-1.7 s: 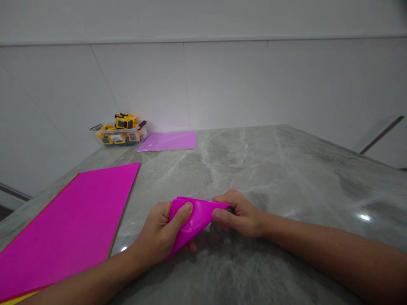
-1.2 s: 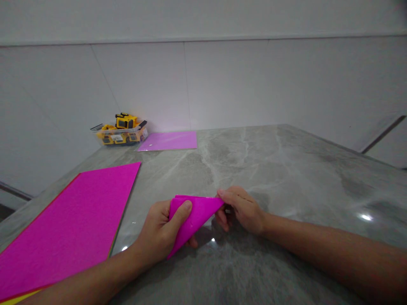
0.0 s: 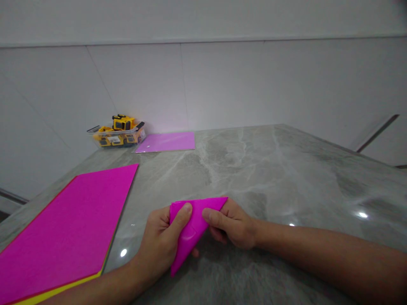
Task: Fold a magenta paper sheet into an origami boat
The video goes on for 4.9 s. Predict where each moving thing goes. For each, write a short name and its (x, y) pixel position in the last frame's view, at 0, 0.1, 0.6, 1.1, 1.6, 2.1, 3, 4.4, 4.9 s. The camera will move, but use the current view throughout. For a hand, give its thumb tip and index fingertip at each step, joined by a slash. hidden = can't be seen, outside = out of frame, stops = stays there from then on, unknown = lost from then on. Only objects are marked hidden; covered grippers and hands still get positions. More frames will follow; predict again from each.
folded magenta origami paper: (193, 223) (194, 222) (193, 223) (194, 224) (195, 221) (193, 222) (194, 219) (190, 207) (190, 207)
left hand: (195, 205)/(195, 235) (195, 205)/(196, 233) (195, 205)/(191, 235) (195, 207)/(196, 237) (194, 206)/(199, 234) (193, 206)/(196, 235) (191, 203)/(196, 235) (185, 202)/(187, 228) (186, 202)/(186, 224)
right hand: (205, 212)/(223, 242) (204, 210)/(223, 238) (201, 216)/(217, 236) (198, 220)/(214, 237) (196, 219)/(209, 236) (202, 204)/(213, 228) (193, 224)/(204, 245) (196, 227)/(212, 247) (195, 229)/(215, 250)

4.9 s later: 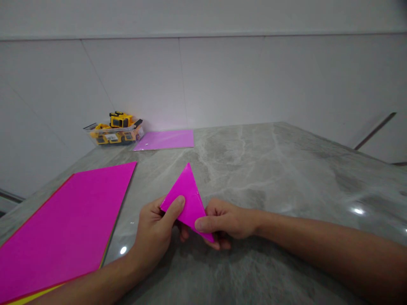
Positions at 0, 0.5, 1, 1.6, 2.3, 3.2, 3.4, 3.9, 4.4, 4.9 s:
folded magenta origami paper: (188, 203) (187, 200) (183, 195) (192, 207) (196, 215) (198, 230) (197, 232) (195, 215) (190, 205) (184, 195)
left hand: (185, 198)/(184, 221) (183, 198)/(187, 218) (180, 195)/(185, 211) (190, 203)/(190, 227) (192, 205)/(192, 231) (194, 217)/(188, 245) (194, 219)/(186, 248) (193, 204)/(191, 231) (186, 197)/(187, 222) (179, 192)/(182, 212)
right hand: (194, 226)/(214, 246) (195, 225)/(217, 244) (190, 222)/(191, 234) (196, 225)/(189, 250) (200, 208)/(211, 238) (204, 191)/(227, 214) (207, 185)/(226, 211) (196, 212)/(210, 240) (192, 221)/(201, 250) (197, 216)/(213, 237)

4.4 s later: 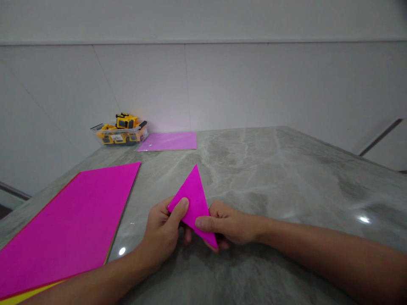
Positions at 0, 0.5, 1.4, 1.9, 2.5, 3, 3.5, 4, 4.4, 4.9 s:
folded magenta origami paper: (193, 207) (188, 197) (186, 193) (185, 191) (187, 194) (187, 196) (192, 202) (199, 211) (203, 224) (203, 225)
left hand: (190, 199)/(190, 223) (183, 194)/(186, 213) (184, 193)/(186, 207) (183, 193)/(186, 209) (183, 194)/(187, 211) (182, 195)/(185, 214) (188, 199)/(191, 220) (195, 207)/(196, 228) (199, 217)/(198, 243) (200, 213)/(195, 224)
right hand: (197, 222)/(204, 252) (201, 218)/(216, 239) (202, 214)/(212, 236) (193, 217)/(217, 231) (198, 225)/(222, 235) (204, 248)/(214, 245) (201, 225)/(225, 242) (202, 235)/(221, 253) (205, 236)/(221, 265) (202, 203)/(212, 226)

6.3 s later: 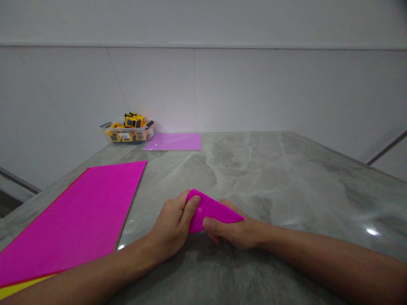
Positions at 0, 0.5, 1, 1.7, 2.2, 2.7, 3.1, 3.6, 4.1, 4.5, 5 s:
folded magenta origami paper: (208, 211) (200, 206) (204, 204) (203, 202) (204, 205) (203, 206) (202, 207) (201, 205) (202, 203) (208, 209) (209, 209)
left hand: (200, 197)/(197, 214) (197, 189)/(196, 208) (208, 218)/(206, 186) (214, 212)/(208, 184) (211, 211)/(209, 183) (210, 213)/(210, 182) (209, 213)/(208, 184) (205, 214)/(206, 187) (203, 211)/(205, 181) (208, 219)/(209, 185) (208, 217)/(211, 189)
right hand: (202, 223)/(218, 241) (217, 201)/(235, 221) (217, 184)/(236, 209) (204, 203)/(204, 192) (203, 201)/(202, 184) (203, 204)/(199, 181) (205, 202)/(199, 182) (206, 200)/(198, 183) (210, 199)/(202, 174) (208, 254)/(208, 180) (210, 262)/(214, 185)

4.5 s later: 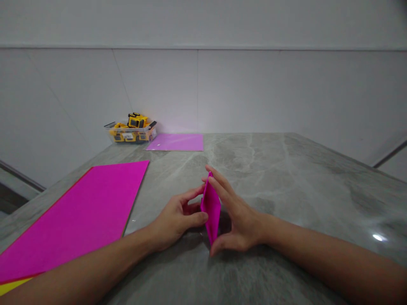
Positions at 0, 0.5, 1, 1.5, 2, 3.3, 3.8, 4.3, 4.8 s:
folded magenta origami paper: (211, 209) (212, 210) (215, 209) (216, 209) (214, 210) (213, 217) (210, 216) (215, 215) (199, 196)
left hand: (211, 219)/(212, 186) (210, 218)/(214, 189) (209, 215)/(216, 198) (214, 233)/(217, 201) (213, 227)/(212, 220) (215, 217)/(202, 229) (215, 207)/(206, 223) (212, 222)/(219, 211) (198, 188)/(200, 194)
right hand: (211, 255)/(211, 180) (213, 263)/(218, 186) (214, 254)/(224, 181) (214, 253)/(223, 183) (213, 238)/(218, 186) (206, 200)/(212, 204) (204, 194)/(208, 205) (203, 199)/(213, 222) (197, 213)/(200, 219)

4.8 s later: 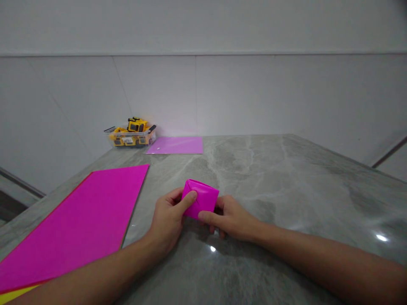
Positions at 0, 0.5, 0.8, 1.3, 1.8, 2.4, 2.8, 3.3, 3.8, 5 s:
folded magenta origami paper: (200, 200) (204, 208) (207, 210) (218, 230) (211, 206) (204, 201) (222, 192) (221, 195) (218, 195) (214, 198)
left hand: (198, 192)/(200, 197) (206, 201)/(204, 200) (210, 208)/(199, 209) (222, 229)/(223, 230) (219, 225)/(216, 227) (209, 209)/(205, 204) (224, 190)/(217, 197) (219, 185)/(215, 196) (219, 192)/(219, 188) (209, 179)/(208, 182)
right hand: (198, 217)/(201, 223) (205, 218)/(216, 231) (211, 207)/(225, 217) (217, 232)/(229, 232) (216, 224)/(224, 220) (214, 211)/(219, 211) (219, 190)/(225, 196) (223, 180)/(225, 190) (223, 185)/(220, 185) (222, 190)/(222, 186)

